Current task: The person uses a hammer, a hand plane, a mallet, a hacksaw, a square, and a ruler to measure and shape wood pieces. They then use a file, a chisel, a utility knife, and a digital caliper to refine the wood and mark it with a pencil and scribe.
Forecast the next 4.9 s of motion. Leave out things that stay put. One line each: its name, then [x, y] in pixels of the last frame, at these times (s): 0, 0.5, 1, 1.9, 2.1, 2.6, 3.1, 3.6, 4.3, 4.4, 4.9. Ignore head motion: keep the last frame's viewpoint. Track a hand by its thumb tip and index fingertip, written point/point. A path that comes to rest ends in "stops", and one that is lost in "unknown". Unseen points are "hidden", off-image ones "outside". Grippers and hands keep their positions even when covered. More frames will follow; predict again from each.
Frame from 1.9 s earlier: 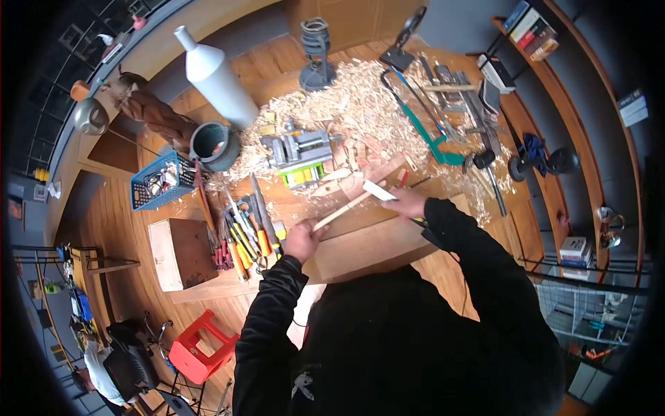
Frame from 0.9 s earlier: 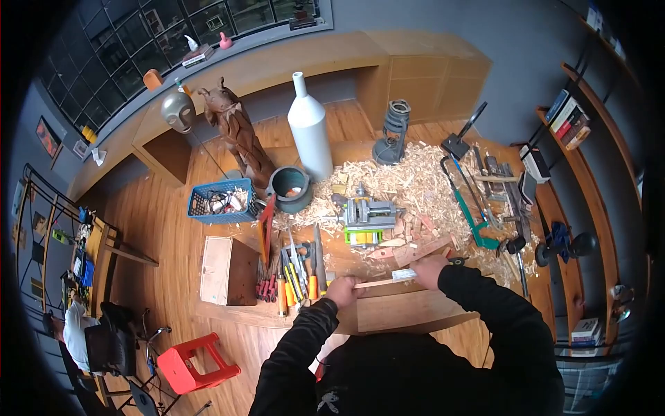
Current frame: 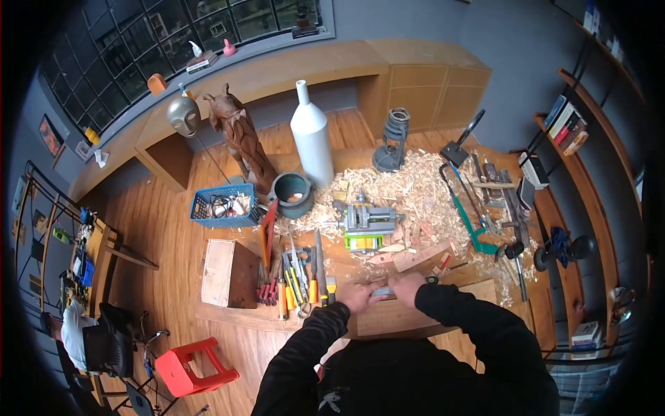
small wooden board with pencil grid: [380, 290] [388, 287] [402, 290] [396, 294] [396, 294] [396, 295] [396, 297] [391, 299] [396, 296] stops
putty knife with black and yellow-green handle: [390, 291] [417, 279] [451, 265] [399, 304] [403, 304] [422, 305] [448, 287] [393, 290] [417, 300] [418, 302] [422, 309]
left hand: [384, 297]/[382, 282] [376, 291]/[369, 288] [372, 296]/[371, 289] [367, 317]/[363, 285] [368, 319]/[361, 292] [367, 318]/[363, 293] [367, 318]/[361, 288] [367, 318]/[358, 287] [367, 318]/[360, 285] [368, 319]/[360, 285] [371, 324]/[367, 288]
right hand: [397, 292]/[398, 286] [433, 281]/[432, 273] [468, 266]/[464, 263] [408, 310]/[410, 303] [411, 310]/[413, 302] [429, 311]/[430, 304] [452, 292]/[456, 286] [401, 296]/[405, 288] [423, 311]/[428, 311] [421, 312]/[425, 316] [424, 314]/[426, 326]

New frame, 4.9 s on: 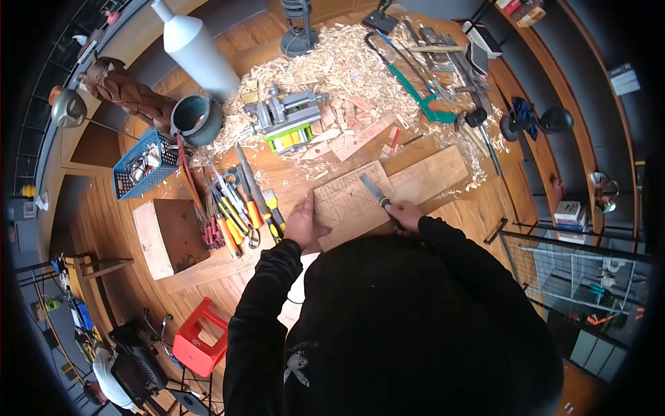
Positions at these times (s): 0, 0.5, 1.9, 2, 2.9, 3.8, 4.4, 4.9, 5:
putty knife with black and yellow-green handle: [381, 199] [388, 203] [394, 191] [395, 190] [388, 189] [389, 188] [393, 187] stops
left hand: [328, 232]/[309, 191] [331, 233]/[309, 190] [342, 231]/[320, 193] [343, 231]/[320, 194] [337, 231]/[316, 193] [340, 232]/[317, 198] stops
right hand: [386, 205]/[393, 218] [391, 209]/[399, 222] [398, 206]/[403, 201] [399, 203]/[404, 195] [394, 207]/[396, 194] [395, 202]/[398, 192] [399, 203]/[405, 194] [404, 199]/[405, 185] [403, 201]/[404, 186]

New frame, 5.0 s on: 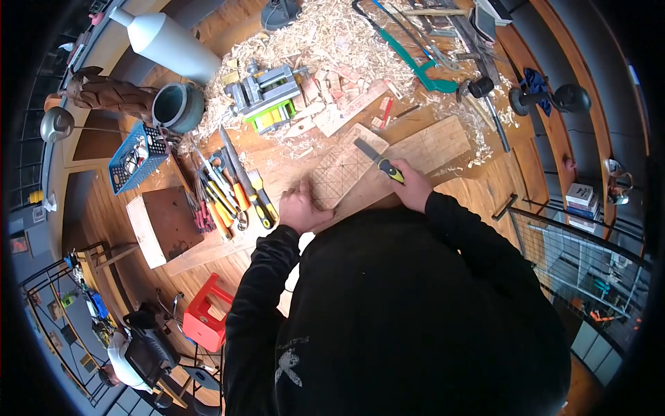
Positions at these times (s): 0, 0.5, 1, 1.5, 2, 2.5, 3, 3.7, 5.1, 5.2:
putty knife with black and yellow-green handle: [381, 162] [355, 189] [353, 190] [382, 156] [384, 151] [381, 155] [381, 151] [381, 158] [440, 122] [441, 122]
right hand: [392, 181]/[393, 165] [370, 206]/[368, 191] [367, 208]/[366, 193] [395, 174]/[399, 162] [399, 157]/[397, 165] [394, 160]/[392, 167] [394, 154]/[392, 160] [394, 163]/[392, 170] [442, 140]/[443, 142] [442, 139]/[444, 141]

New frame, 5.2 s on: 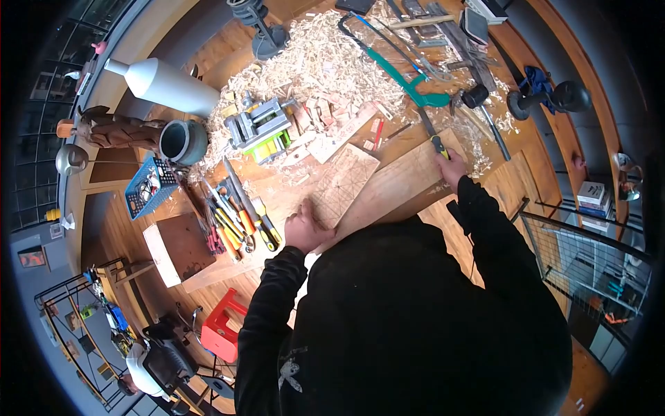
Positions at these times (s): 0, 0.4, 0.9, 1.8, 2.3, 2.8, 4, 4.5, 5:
small wooden board with pencil grid: [343, 185] [342, 184] [343, 183] [342, 184] [341, 183] [341, 183] [335, 192] [324, 198] [312, 203]
putty knife with black and yellow-green handle: [434, 138] [450, 113] [441, 71] [425, 61] [422, 64] [434, 66] [425, 67] stops
left hand: [331, 232]/[305, 202] [331, 232]/[305, 201] [332, 231]/[306, 201] [332, 231]/[302, 205] [333, 230]/[302, 202] [332, 230]/[304, 202] [321, 234]/[294, 205] [271, 236]/[259, 237] [271, 235]/[269, 236]
right hand: [436, 155]/[438, 158] [450, 132]/[452, 135] [443, 84]/[451, 83] [429, 73]/[435, 69] [425, 75]/[429, 69] [443, 78]/[445, 67] [371, 172]/[372, 173] [358, 183]/[362, 181] [321, 205]/[324, 201]

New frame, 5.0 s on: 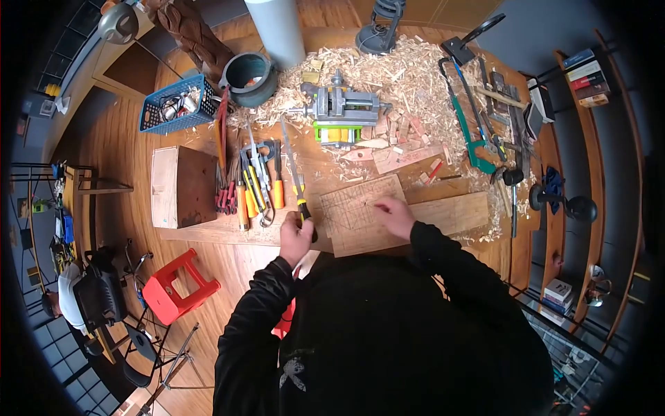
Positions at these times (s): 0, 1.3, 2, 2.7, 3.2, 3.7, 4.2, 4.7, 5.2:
small wooden board with pencil grid: [363, 206] [381, 210] [376, 200] [378, 199] [380, 196] [380, 192] [378, 193] [380, 195] [383, 197]
long metal file with black and yellow handle: [296, 183] [409, 211] [405, 195] [418, 188] [358, 206] [338, 215] [389, 197] [396, 206] [380, 211]
left hand: [310, 220]/[305, 219] [345, 217]/[349, 202] [347, 212]/[347, 204] [348, 213]/[350, 208] [348, 213]/[350, 209] [345, 216]/[350, 208] [350, 214]/[352, 206] stops
right hand: [372, 212]/[375, 209] [416, 250]/[415, 249] [414, 230]/[419, 225] [425, 227]/[429, 220] [381, 239]/[384, 231] [369, 243]/[369, 234] [405, 233]/[409, 225] [409, 240]/[414, 233] [398, 246]/[402, 241]

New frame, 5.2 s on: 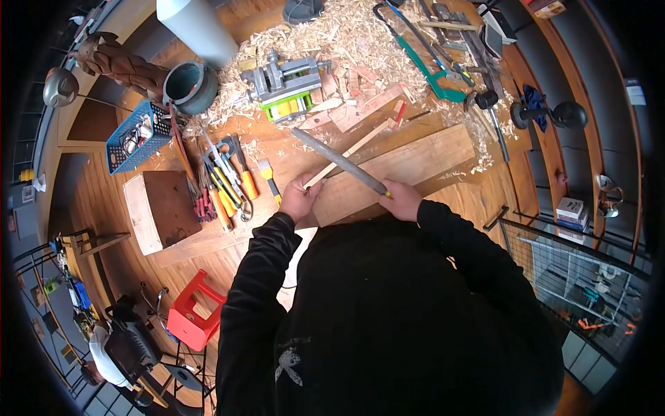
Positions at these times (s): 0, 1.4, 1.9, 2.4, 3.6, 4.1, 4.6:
long metal file with black and yellow handle: [351, 168] [387, 144] [325, 187] [345, 175] [331, 185] [356, 167] [387, 140]
right hand: [381, 199]/[384, 193] [407, 177]/[407, 176] [358, 211]/[362, 204] [373, 202]/[376, 198] [362, 210]/[367, 205] [378, 199]/[383, 194] [400, 177]/[402, 178]

